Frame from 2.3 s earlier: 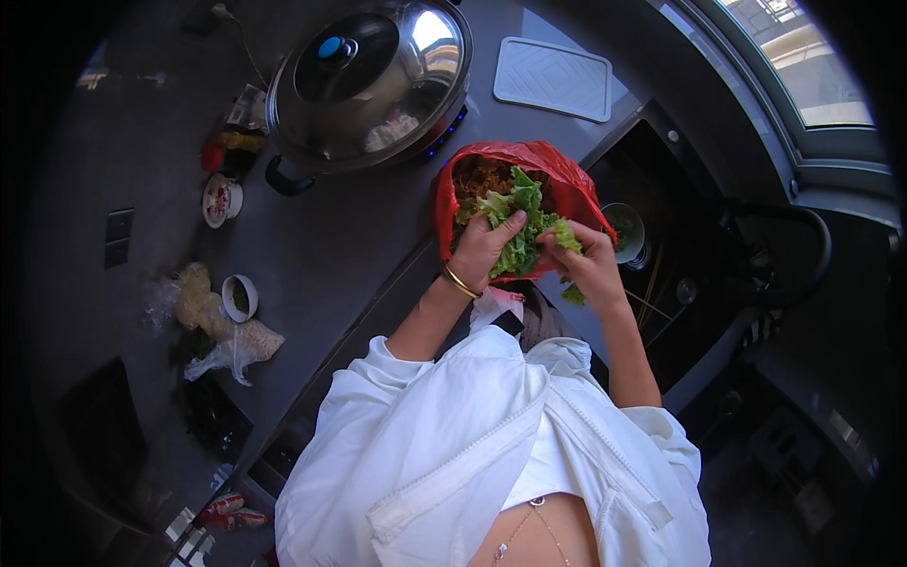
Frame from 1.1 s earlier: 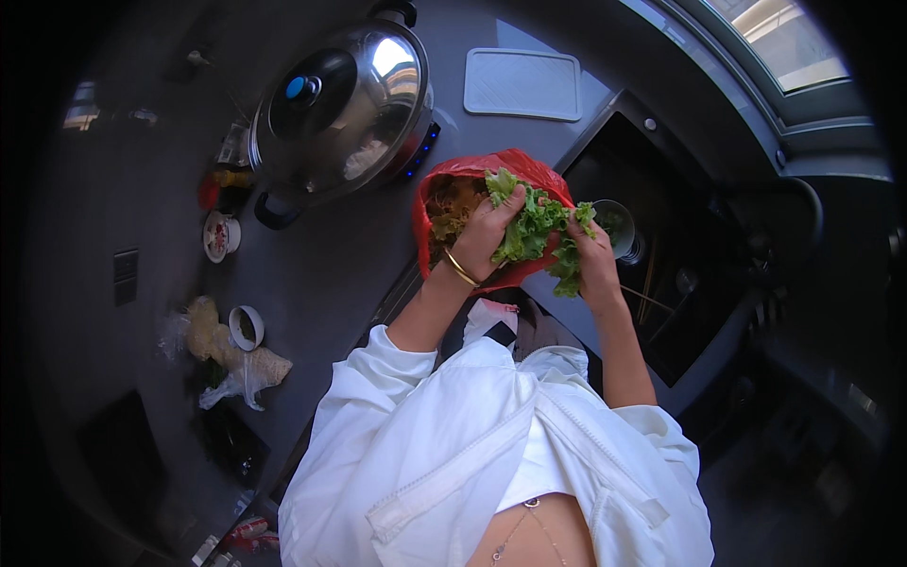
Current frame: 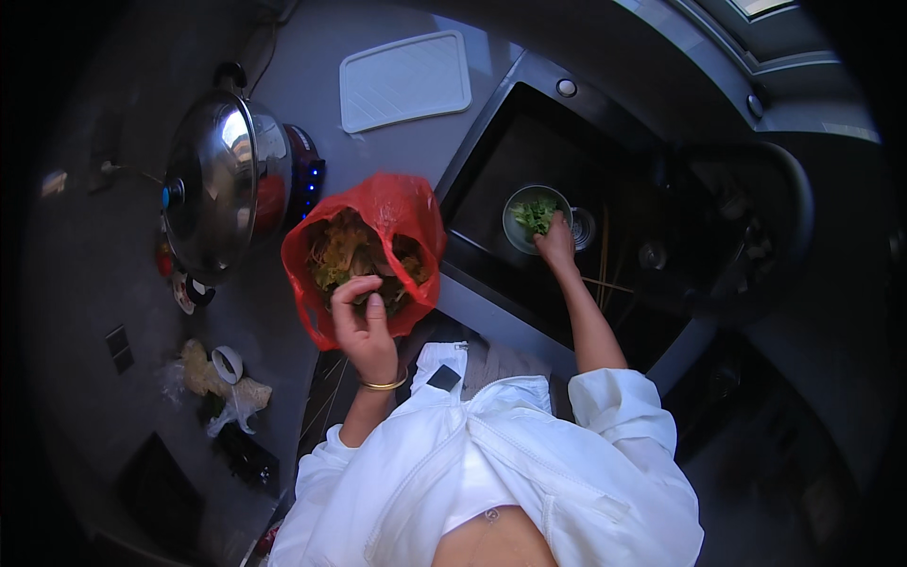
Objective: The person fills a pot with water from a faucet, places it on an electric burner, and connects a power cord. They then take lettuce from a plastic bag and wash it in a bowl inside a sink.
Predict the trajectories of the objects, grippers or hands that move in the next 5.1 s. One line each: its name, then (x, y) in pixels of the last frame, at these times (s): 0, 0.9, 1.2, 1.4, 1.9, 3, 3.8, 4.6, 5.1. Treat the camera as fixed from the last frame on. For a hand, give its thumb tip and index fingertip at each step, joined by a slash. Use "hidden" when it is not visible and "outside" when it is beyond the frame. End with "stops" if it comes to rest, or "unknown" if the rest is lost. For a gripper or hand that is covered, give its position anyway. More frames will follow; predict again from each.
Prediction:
pale ribbed bowl: (537, 220) (537, 220) (537, 220) (537, 220) (537, 220) (537, 220) (537, 220) (566, 230) (578, 244)
bunch of green lettuce: (534, 215) (530, 220) (530, 220) (530, 220) (530, 220) (530, 220) (535, 223) (563, 232) (577, 245)
green lettuce leaf: hidden hidden hidden hidden (357, 276) (511, 315) hidden hidden hidden
left hand: (375, 294)/(371, 284) (385, 277)/(387, 268) (347, 291)/(346, 288) (329, 274)/(330, 272) (333, 282)/(327, 262) (514, 315)/(510, 303) (524, 226)/(521, 213) (535, 221)/(538, 202) (546, 240)/(549, 220)
right hand: (538, 236)/(554, 214) (406, 246)/(406, 245) (379, 226)/(370, 219) (403, 218)/(396, 212) (368, 266)/(373, 268) (512, 322)/(517, 314) (549, 228)/(555, 211) (673, 213)/(677, 203) (665, 216)/(668, 206)

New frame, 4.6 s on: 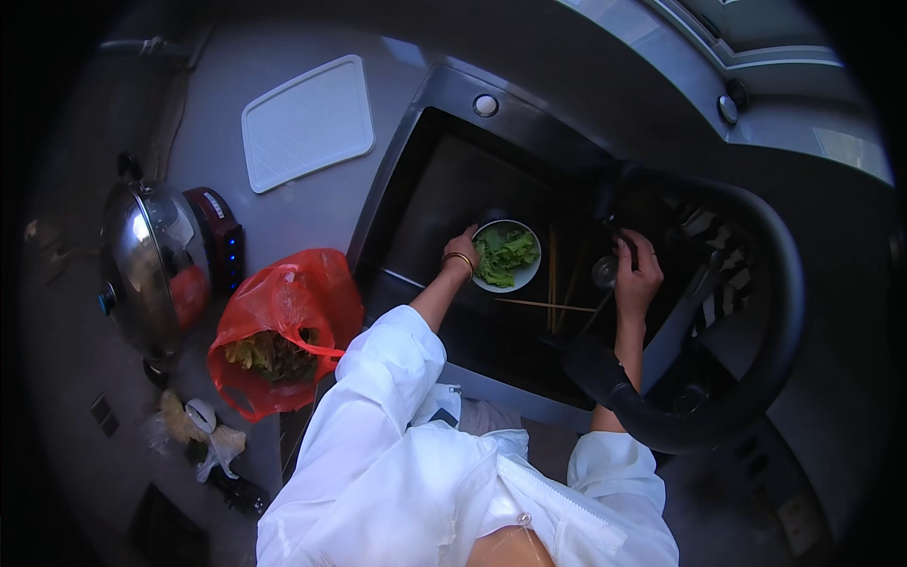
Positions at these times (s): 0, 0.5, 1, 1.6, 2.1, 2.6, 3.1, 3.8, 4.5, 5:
pale ribbed bowl: (505, 255) (521, 267) stops
bunch of green lettuce: (505, 254) (521, 266) (519, 266) (518, 260) (518, 260) (510, 248) (517, 252) (518, 254) (519, 256) (519, 271)
left hand: (472, 247)/(475, 224) (486, 264)/(489, 242) (486, 265)/(477, 244) (552, 277)/(567, 270) (537, 293)/(541, 279) (512, 259)/(520, 239) (516, 272)/(525, 246) (518, 270)/(523, 251) (515, 274)/(520, 254) (522, 250)/(519, 249)
right hand: (621, 240)/(626, 229) (611, 245)/(614, 233) (590, 274)/(603, 260) (556, 284)/(545, 265) (544, 294)/(532, 281) (515, 272)/(526, 243) (514, 271)/(525, 245) (519, 264)/(525, 250) (516, 269)/(524, 251) (513, 282)/(520, 263)

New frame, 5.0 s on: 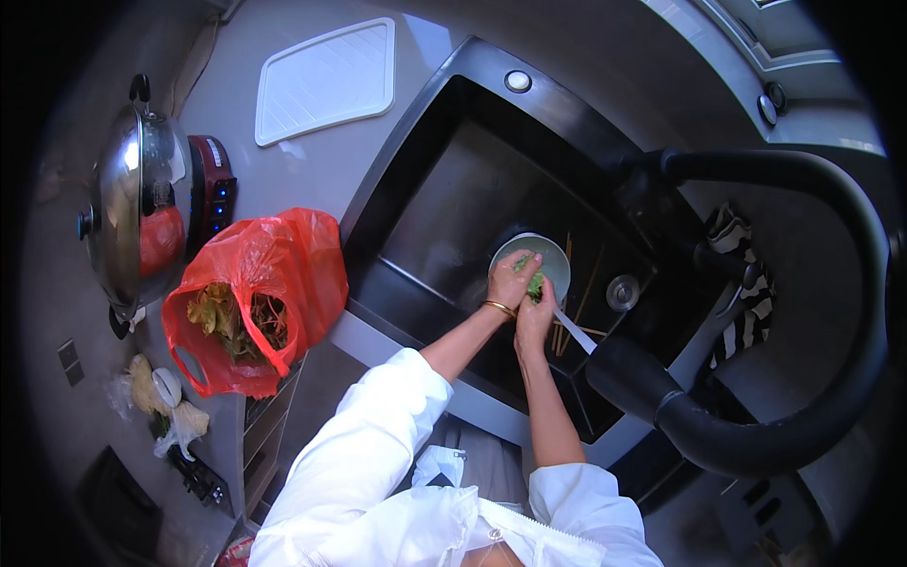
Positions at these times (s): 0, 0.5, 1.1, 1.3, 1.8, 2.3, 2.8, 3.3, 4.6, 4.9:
bunch of green lettuce: (530, 276) (528, 267) (533, 270) (528, 266) (528, 285) (531, 267) (527, 281) (527, 264) (512, 273) (454, 265)
left hand: (536, 254)/(532, 254) (529, 285)/(532, 260) (524, 289)/(531, 250) (525, 288)/(530, 259) (531, 258)/(537, 264) (533, 265)/(525, 248) (538, 262)/(536, 256) (537, 277)/(532, 248) (515, 273)/(519, 262) (456, 264)/(457, 244)
right hand: (522, 290)/(532, 270) (522, 291)/(537, 260) (535, 295)/(549, 258) (526, 289)/(533, 257) (519, 299)/(535, 277) (529, 281)/(539, 264) (528, 293)/(537, 267) (532, 289)/(528, 281) (546, 292)/(554, 279) (539, 307)/(526, 300)

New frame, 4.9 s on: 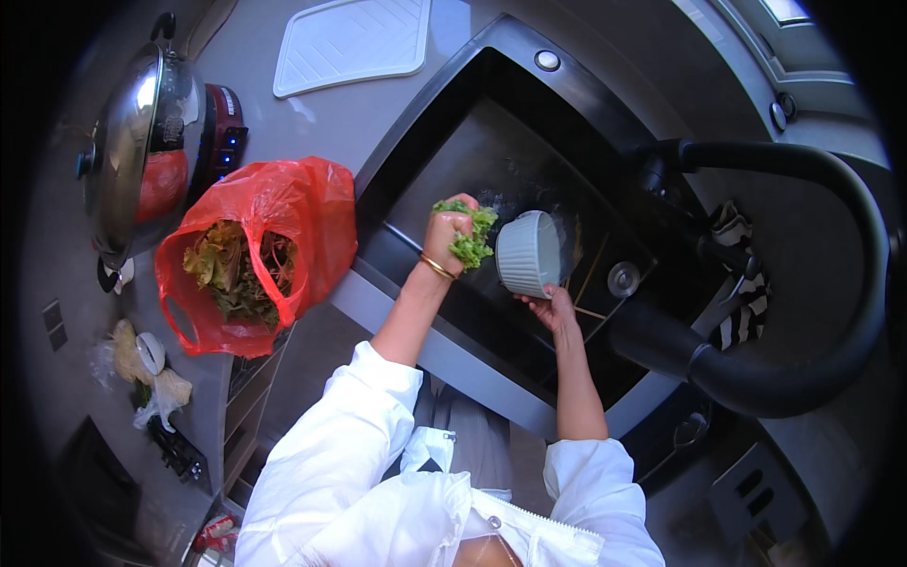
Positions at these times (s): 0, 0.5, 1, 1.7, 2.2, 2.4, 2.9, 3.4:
red plastic bag of lettuce: (255, 254) (255, 254) (255, 254) (255, 254) (255, 254) (243, 285) (245, 477) (209, 461)
pale ribbed bowl: (529, 254) (513, 253) (496, 228) (500, 195) (479, 195) (479, 195) (479, 195) hidden
bunch of green lettuce: (466, 234) (421, 214) (498, 205) (495, 194) (471, 201) (471, 201) (471, 201) hidden
left hand: (469, 233)/(471, 212) (418, 217)/(422, 194) (506, 230)/(503, 186) (448, 298)/(462, 276) (202, 321)/(175, 318) (172, 343)/(175, 334) (197, 505)/(182, 493) (211, 484)/(211, 487)
right hand: (541, 287)/(528, 280) (514, 276)/(486, 275) (510, 262)/(510, 252) (504, 221)/(507, 221) (320, 285)/(329, 227) (252, 304)/(250, 284) (196, 487)/(173, 465) (180, 483)/(183, 483)

